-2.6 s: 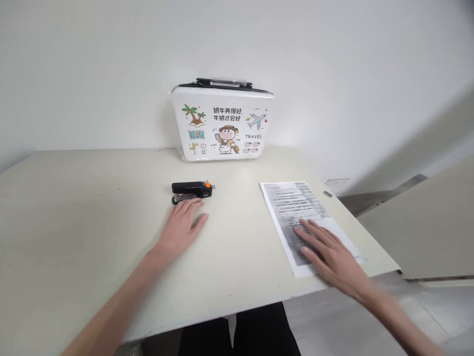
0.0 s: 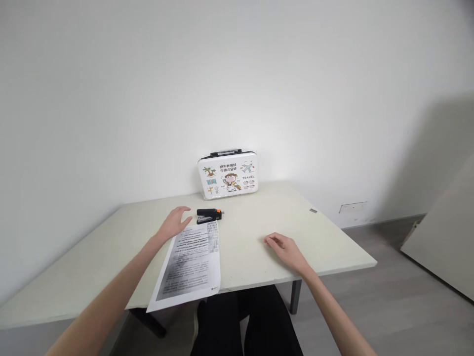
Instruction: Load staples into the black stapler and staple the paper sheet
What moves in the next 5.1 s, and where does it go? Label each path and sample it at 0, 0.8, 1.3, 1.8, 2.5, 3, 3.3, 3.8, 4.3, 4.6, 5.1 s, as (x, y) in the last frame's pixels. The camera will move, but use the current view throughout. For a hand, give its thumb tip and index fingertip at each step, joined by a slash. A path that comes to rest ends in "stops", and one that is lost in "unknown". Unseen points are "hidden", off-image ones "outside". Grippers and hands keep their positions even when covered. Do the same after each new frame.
black stapler with orange button: (209, 215) (219, 213) (264, 247) stops
silver strip of staples: hidden hidden (215, 214) (215, 214) (215, 214) (223, 212) (220, 216) (219, 213) (236, 239) (235, 251) (237, 251)
left hand: (191, 218)/(190, 211) (215, 215)/(215, 211) (261, 253)/(257, 243) (255, 256)/(249, 254) (221, 222)/(221, 221) (224, 213)/(224, 212) (220, 216)/(220, 217) (220, 214)/(219, 215) (232, 243)/(238, 241) (231, 253)/(236, 253) (236, 254)/(238, 255)
right hand: (266, 238)/(265, 245) (267, 240)/(267, 246) (272, 234)/(270, 241) stops

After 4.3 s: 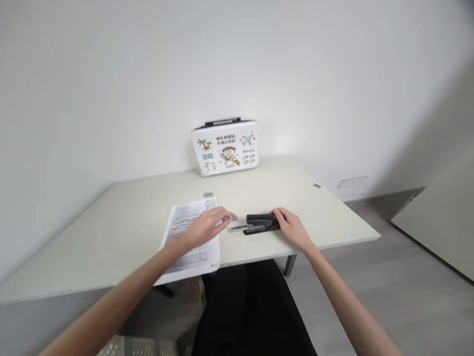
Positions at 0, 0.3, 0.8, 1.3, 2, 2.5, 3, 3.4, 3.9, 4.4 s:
silver strip of staples: (234, 218) (233, 229) (236, 229) (236, 229) (236, 229) (240, 228) (240, 229) (242, 227) (239, 229) (238, 229)
left hand: (230, 221)/(236, 220) (229, 232)/(235, 231) (234, 232)/(237, 233) (238, 231)/(237, 230) (240, 231)/(240, 233) (242, 227)/(239, 230) (242, 230)/(239, 232) (240, 228)/(245, 228) (232, 222)/(246, 231) (231, 221)/(241, 231)

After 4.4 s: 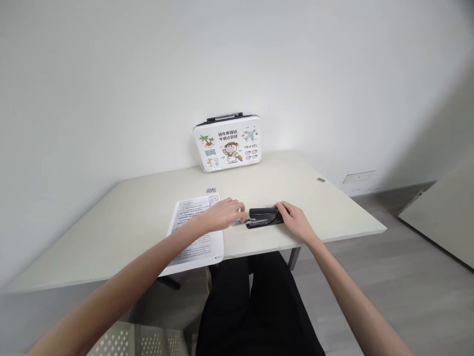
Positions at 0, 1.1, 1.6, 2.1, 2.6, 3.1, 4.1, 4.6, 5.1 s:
silver strip of staples: (240, 222) (241, 221) (240, 220) (239, 221) hidden hidden (236, 203) (236, 199) (237, 206)
left hand: (233, 214)/(243, 223) (230, 213)/(243, 222) (229, 214)/(241, 221) (233, 216)/(239, 221) (244, 219)/(238, 221) (243, 216)/(239, 221) (238, 204)/(240, 201) (235, 195)/(239, 203) (238, 203)/(239, 209)

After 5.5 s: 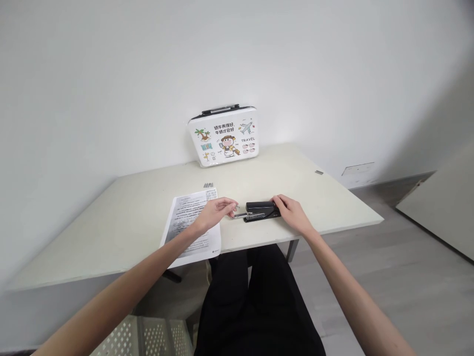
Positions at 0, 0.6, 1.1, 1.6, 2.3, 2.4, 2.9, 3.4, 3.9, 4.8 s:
left hand: (238, 205)/(237, 208) (238, 215)/(237, 208) (239, 217)/(238, 212) (242, 217)/(238, 216) (243, 217)/(239, 217) (243, 218)/(238, 217) (242, 217)/(237, 215) (240, 217)/(238, 216) (240, 218)/(238, 217) (253, 224)/(244, 219)
right hand: (275, 197)/(271, 206) (275, 197)/(271, 206) (275, 196)/(270, 206) (275, 197)/(270, 206) (275, 196)/(270, 205) (275, 197)/(270, 205) (275, 197)/(271, 206) (275, 197)/(270, 206) (275, 197)/(270, 206) (265, 214)/(263, 207)

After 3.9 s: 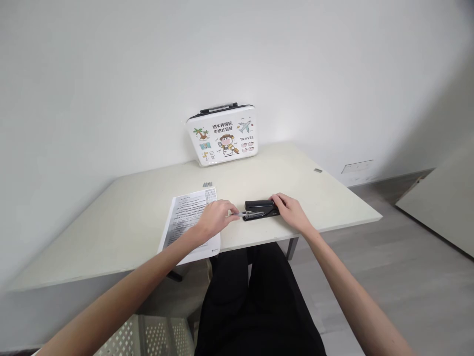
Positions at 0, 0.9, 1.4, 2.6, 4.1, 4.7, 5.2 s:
black stapler with orange button: (261, 209) (260, 213) (260, 213) (259, 211) (246, 214) (246, 216) (242, 217)
printed paper sheet: (190, 222) (190, 222) (190, 225) (217, 224) (226, 228) stops
left hand: (239, 217)/(237, 216) (251, 223)/(242, 219) (217, 264)/(220, 232) (233, 231)/(235, 208) (249, 227)/(248, 203) stops
right hand: (273, 195)/(269, 205) (263, 213)/(262, 206) (262, 214)/(263, 207) (264, 202)/(262, 202) (239, 200)/(239, 199) (240, 201)/(239, 199) (240, 207)/(235, 199)

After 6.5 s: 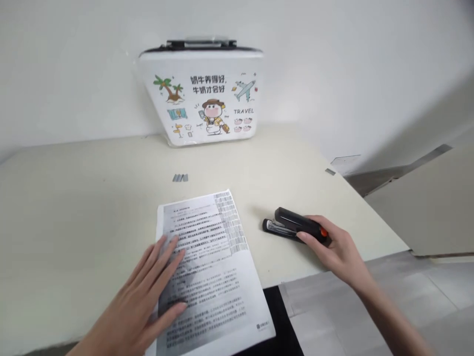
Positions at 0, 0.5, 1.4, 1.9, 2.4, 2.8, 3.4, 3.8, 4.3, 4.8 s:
black stapler with orange button: (298, 226) (328, 210) (265, 198) (201, 198) (202, 198) (203, 198) (194, 204) (198, 204) (200, 195) (203, 192)
printed paper sheet: (206, 267) (275, 194) (282, 185) stops
left hand: (181, 298)/(186, 254) (267, 214)/(259, 184) (191, 192)/(197, 199) (160, 180)/(166, 190) (150, 175)/(156, 183) (150, 176)/(157, 184) (164, 188)/(172, 184) (166, 187)/(172, 187) (161, 185)/(167, 186) (176, 194)/(193, 184)
right hand: (302, 233)/(301, 225) (333, 215)/(333, 210) (268, 202)/(269, 198) (202, 200)/(205, 194) (217, 184)/(212, 192) (209, 203)/(212, 194) (215, 205)/(198, 209) (212, 209)/(202, 216) (221, 199)/(205, 202) (223, 197)/(207, 197)

